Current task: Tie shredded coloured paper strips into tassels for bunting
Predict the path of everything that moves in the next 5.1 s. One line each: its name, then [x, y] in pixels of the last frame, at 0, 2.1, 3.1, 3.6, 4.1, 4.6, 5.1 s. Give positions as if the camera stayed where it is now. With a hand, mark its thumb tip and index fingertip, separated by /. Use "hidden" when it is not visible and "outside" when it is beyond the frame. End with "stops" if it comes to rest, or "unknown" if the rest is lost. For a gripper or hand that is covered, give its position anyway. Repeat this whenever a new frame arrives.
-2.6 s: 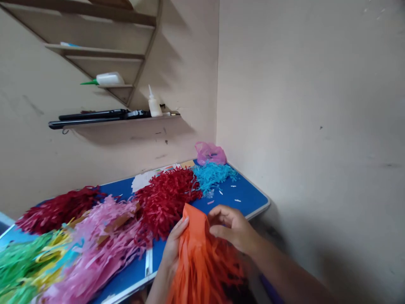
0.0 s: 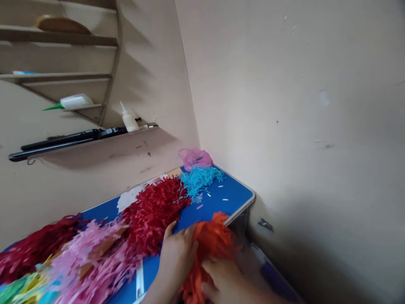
stack of orange fringed paper: [211, 245] [237, 199] stops
orange fringed paper tassel: hidden hidden [177, 265] [178, 258] [112, 278] [175, 253] [170, 251]
left hand: [189, 234]/[197, 224] [211, 237]/[212, 227] [139, 234]/[143, 231] [160, 264]/[170, 258] outside/[93, 296] [158, 268]/[168, 263] [164, 267]/[169, 261]
right hand: [205, 271]/[199, 253] [224, 182]/[225, 179] [182, 245]/[185, 251] [176, 273]/[169, 266] [119, 290]/[124, 264] [197, 254]/[193, 248] [186, 248]/[186, 253]

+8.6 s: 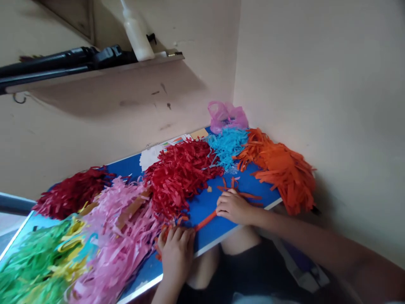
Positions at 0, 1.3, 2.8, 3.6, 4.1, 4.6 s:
orange fringed paper tassel: [205, 222] [208, 223] [220, 267] [216, 278] [214, 285] [208, 289]
left hand: [192, 232]/[196, 232] [194, 233]/[200, 234] [209, 279]/[215, 273] unknown
right hand: [217, 212]/[219, 214] [217, 214]/[220, 215] [218, 287]/[231, 289] [238, 170]/[236, 172] [210, 270]/[211, 269] [215, 270]/[213, 270]

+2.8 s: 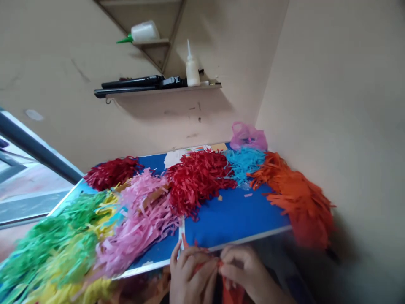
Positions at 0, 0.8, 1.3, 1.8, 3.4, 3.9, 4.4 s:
orange fringed paper tassel: [220, 269] [215, 279] [211, 285] [204, 288] [219, 288] [207, 221] [207, 221]
right hand: [221, 270]/[230, 281] [252, 187]/[250, 188] [213, 260]/[215, 261] [217, 266]/[215, 264] [217, 263]/[223, 266] unknown

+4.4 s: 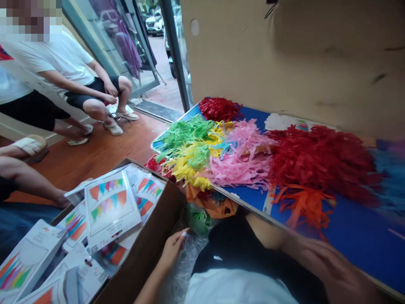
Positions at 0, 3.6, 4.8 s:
orange fringed paper tassel: [306, 205] [306, 205] [340, 275]
white ribbon string: [185, 236] outside outside
right hand: [296, 248]/[289, 242] outside outside/[395, 276]

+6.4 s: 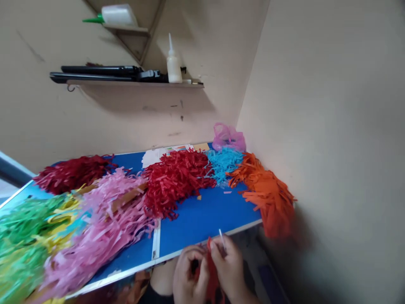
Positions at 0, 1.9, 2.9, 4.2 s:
orange fringed paper tassel: [211, 270] hidden hidden [206, 289]
white ribbon string: [222, 239] hidden [237, 227] [203, 238]
light blue paper tassel: hidden hidden [211, 161] [197, 252]
left hand: [205, 252]/[204, 255] [228, 207]/[227, 205] [207, 167]/[207, 169] [196, 242]/[196, 245]
right hand: [212, 243]/[210, 251] [258, 230]/[256, 245] [236, 226]/[230, 238] [199, 236]/[199, 243]

